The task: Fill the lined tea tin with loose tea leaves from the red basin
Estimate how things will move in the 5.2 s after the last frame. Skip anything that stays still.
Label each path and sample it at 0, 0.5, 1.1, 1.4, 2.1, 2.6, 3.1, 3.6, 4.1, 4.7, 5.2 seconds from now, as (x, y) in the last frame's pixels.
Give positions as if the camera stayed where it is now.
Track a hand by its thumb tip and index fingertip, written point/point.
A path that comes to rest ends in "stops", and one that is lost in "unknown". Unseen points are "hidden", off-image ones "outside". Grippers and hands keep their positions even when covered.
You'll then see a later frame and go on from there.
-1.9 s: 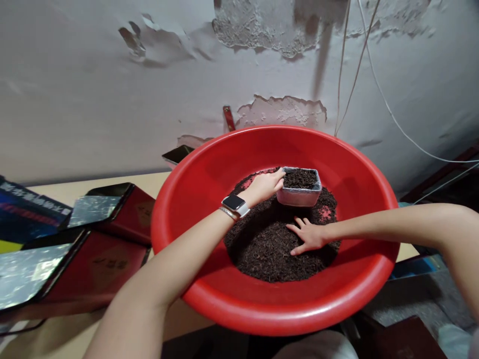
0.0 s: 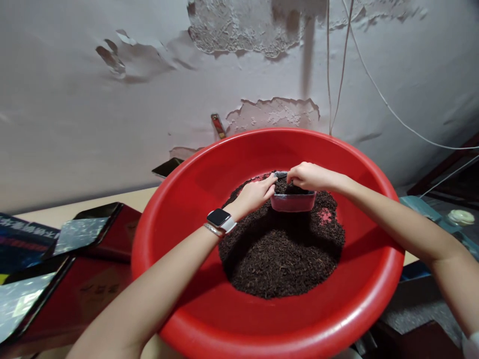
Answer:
clear plastic liner bag: (293, 197) (291, 194) (292, 190) (292, 183) (288, 171) (287, 171) (286, 168) (289, 170) (288, 172) (293, 169) (297, 168)
left hand: (273, 187)/(278, 180) (273, 189)/(280, 199) (275, 192)/(270, 201) (272, 184)/(268, 188) (263, 165)/(254, 175) (256, 164)/(252, 176) (249, 151)/(244, 171) (261, 159)/(254, 174) (277, 174)/(274, 159) (276, 169)/(282, 167) (271, 183)/(279, 156)
right hand: (295, 184)/(287, 189) (304, 163)/(304, 165) (298, 172)/(303, 177) (298, 172)/(304, 170) (309, 147)/(313, 142) (312, 152)/(311, 141) (315, 137)/(314, 126) (307, 154)/(311, 142) (297, 164)/(295, 154) (282, 259)/(283, 248) (262, 241)/(260, 219)

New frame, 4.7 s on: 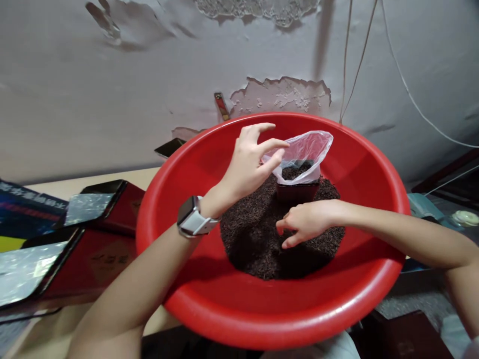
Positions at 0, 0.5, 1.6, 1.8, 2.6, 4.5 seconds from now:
left hand: (281, 156)/(288, 155) (274, 171)/(285, 143) (275, 173)/(290, 144) (274, 172)/(288, 145) (273, 170)/(285, 145) (270, 159)/(278, 155)
right hand: (281, 247)/(283, 236) (262, 227)/(262, 206) (273, 269)/(262, 225) (277, 269)/(262, 229) (279, 245)/(272, 230) (310, 179)/(312, 188)

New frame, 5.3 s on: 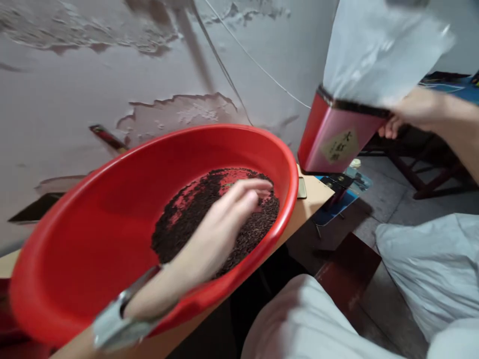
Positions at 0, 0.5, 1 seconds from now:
red tea tin: (338, 135) (325, 184) (328, 183)
clear plastic liner bag: (382, 55) (334, 154) (321, 155)
left hand: (257, 192)/(273, 189) (325, 243)/(320, 228) (336, 175)/(324, 157)
right hand: (370, 103)/(369, 124) (343, 173)/(342, 180) (330, 172)/(326, 141)

